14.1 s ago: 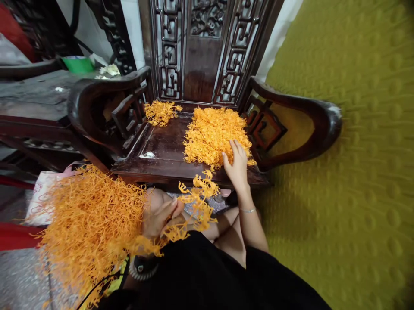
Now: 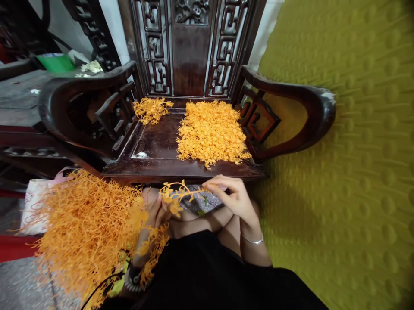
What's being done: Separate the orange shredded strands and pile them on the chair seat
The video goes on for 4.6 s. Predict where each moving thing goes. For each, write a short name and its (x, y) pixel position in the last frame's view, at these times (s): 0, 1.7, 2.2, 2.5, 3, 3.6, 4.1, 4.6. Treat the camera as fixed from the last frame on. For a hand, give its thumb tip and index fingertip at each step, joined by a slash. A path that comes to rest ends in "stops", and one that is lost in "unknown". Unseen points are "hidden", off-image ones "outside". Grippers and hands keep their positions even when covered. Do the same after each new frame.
bunch of orange strands: (169, 205) (191, 227) (222, 263) (224, 260) (195, 238) (201, 241) (165, 217) (172, 204)
right hand: (209, 185)/(205, 188) (234, 208)/(228, 216) (331, 280)/(285, 262) unknown

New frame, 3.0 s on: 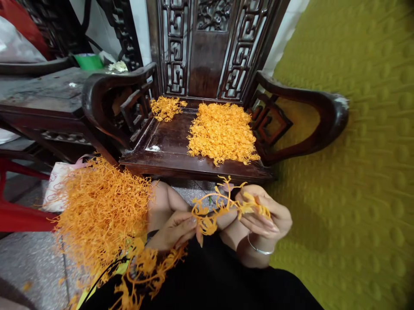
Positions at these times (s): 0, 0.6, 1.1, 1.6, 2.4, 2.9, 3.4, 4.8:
bunch of orange strands: (207, 217) (213, 220) (177, 203) (185, 191) (189, 227) (226, 235) (177, 191) (197, 191)
left hand: (194, 216)/(199, 238) (199, 223)/(203, 248) (168, 194)/(170, 209) (176, 190)/(179, 205) (196, 192)/(197, 206) (206, 219)/(197, 237) (172, 182)/(177, 197) (187, 196)/(185, 213)
right hand: (255, 195)/(250, 204) (267, 205)/(262, 216) unknown

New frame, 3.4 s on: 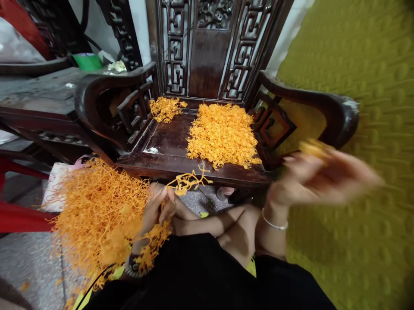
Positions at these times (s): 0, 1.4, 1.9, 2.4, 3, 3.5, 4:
bunch of orange strands: (171, 196) (193, 197) (214, 241) (161, 203) (180, 183) (212, 237) (170, 212)
left hand: (167, 188)/(172, 203) (182, 202)/(180, 219) (186, 247)/(170, 268) (145, 194)/(160, 214) (188, 202)/(190, 211) (192, 244)/(188, 270) (169, 209)/(182, 214)
right hand: (261, 142)/(243, 142) (213, 185)/(216, 209) (258, 249)/(251, 258) unknown

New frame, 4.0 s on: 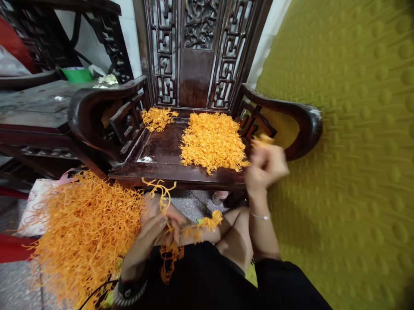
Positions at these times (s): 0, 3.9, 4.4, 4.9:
bunch of orange strands: (168, 220) (149, 221) (179, 210) (165, 196)
left hand: (167, 217)/(180, 221) (136, 231)/(147, 229) (172, 215)/(170, 227) (162, 202)/(167, 210)
right hand: (246, 146)/(241, 145) (166, 204)/(152, 217) (213, 175)/(214, 191) unknown

